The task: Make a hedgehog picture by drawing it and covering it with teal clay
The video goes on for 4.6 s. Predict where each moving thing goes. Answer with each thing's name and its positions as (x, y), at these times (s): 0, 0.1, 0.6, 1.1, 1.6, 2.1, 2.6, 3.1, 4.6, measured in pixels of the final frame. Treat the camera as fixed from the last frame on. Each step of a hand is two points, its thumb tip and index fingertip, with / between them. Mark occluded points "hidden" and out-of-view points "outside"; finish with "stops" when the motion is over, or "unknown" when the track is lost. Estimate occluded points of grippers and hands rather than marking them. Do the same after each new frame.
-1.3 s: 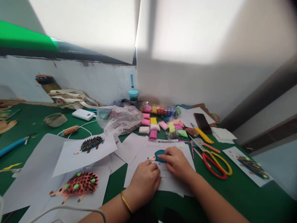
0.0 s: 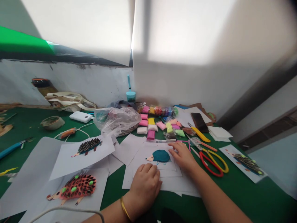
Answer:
left hand: (160, 181)/(161, 175) (165, 187)/(164, 175) (168, 198)/(169, 179) (169, 197)/(170, 178) (168, 198)/(170, 179) (169, 197)/(170, 179) (168, 197)/(170, 178) (169, 198)/(170, 178) (166, 178)/(164, 179)
right hand: (170, 149)/(168, 145) (171, 150)/(168, 149) (161, 160)/(164, 156) (162, 159)/(165, 155) (162, 154)/(164, 153) (161, 154)/(163, 152) (162, 155)/(166, 149) (166, 153)/(169, 149) (164, 155)/(167, 152)

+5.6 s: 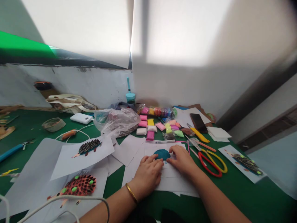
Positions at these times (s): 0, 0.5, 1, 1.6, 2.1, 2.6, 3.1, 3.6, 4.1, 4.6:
left hand: (159, 173)/(165, 166) (162, 173)/(167, 166) (156, 166)/(158, 152) (156, 169)/(156, 149) (155, 168)/(156, 150) (155, 169)/(156, 150) (155, 169)/(157, 151) (160, 174)/(163, 159) (160, 174)/(164, 159) (161, 173)/(165, 160)
right hand: (169, 158)/(170, 154) (173, 155)/(168, 152) (171, 155)/(166, 154) (170, 156)/(162, 152) (169, 159)/(158, 152) (168, 158)/(157, 151) (175, 159)/(164, 146) (171, 160)/(160, 154) (174, 161)/(164, 156) (175, 163)/(165, 157)

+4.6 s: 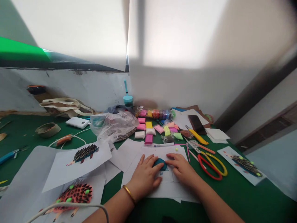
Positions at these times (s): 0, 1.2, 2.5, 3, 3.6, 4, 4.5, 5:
left hand: (160, 179)/(165, 165) (162, 179)/(165, 166) (161, 179)/(163, 164) (158, 178)/(161, 162) (155, 174)/(157, 153) (157, 175)/(159, 155) stops
right hand: (175, 168)/(164, 162) (177, 173)/(165, 165) (176, 171)/(164, 161) (174, 169)/(163, 159) (171, 167)/(160, 157) (176, 174)/(163, 162) (180, 180)/(166, 168) (178, 181)/(164, 171)

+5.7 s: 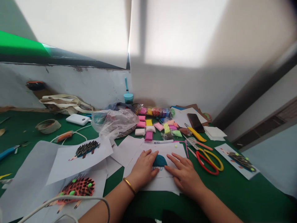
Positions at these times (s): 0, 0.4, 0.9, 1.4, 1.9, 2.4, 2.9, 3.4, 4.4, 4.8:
right hand: (176, 174)/(165, 168) (177, 173)/(166, 168) (178, 172)/(167, 166) (178, 173)/(166, 166) (178, 173)/(165, 167) (174, 174)/(162, 166) (167, 172)/(160, 166) (173, 168)/(166, 165) (170, 172)/(164, 167) (167, 174)/(160, 167)

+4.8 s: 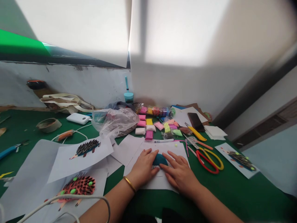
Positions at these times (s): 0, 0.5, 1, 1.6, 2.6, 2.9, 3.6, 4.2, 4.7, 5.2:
left hand: (157, 169)/(159, 151) (157, 169)/(158, 151) (157, 169)/(159, 151) (157, 169)/(159, 151) (157, 169)/(158, 151) (157, 169)/(159, 151) (160, 178)/(160, 164) (172, 206)/(172, 178) (171, 205)/(170, 177) (171, 203)/(172, 176)
right hand: (167, 172)/(160, 166) (172, 169)/(165, 165) (172, 170)/(167, 167) (173, 169)/(167, 166) (174, 168)/(168, 165) (174, 169)/(167, 167) (176, 165)/(169, 154) (173, 169)/(163, 163) (163, 168)/(156, 164) (163, 164)/(155, 158)

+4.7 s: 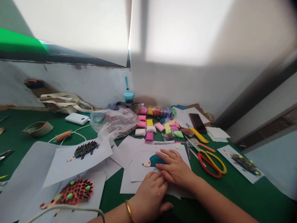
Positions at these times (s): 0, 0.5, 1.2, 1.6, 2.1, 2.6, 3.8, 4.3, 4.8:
right hand: (164, 171)/(157, 167) (164, 168)/(156, 161) (161, 164)/(156, 155) (162, 164)/(159, 152) (169, 166)/(163, 156) (162, 179)/(157, 159) (168, 167)/(162, 157) (168, 167)/(162, 155) (166, 180)/(162, 158)

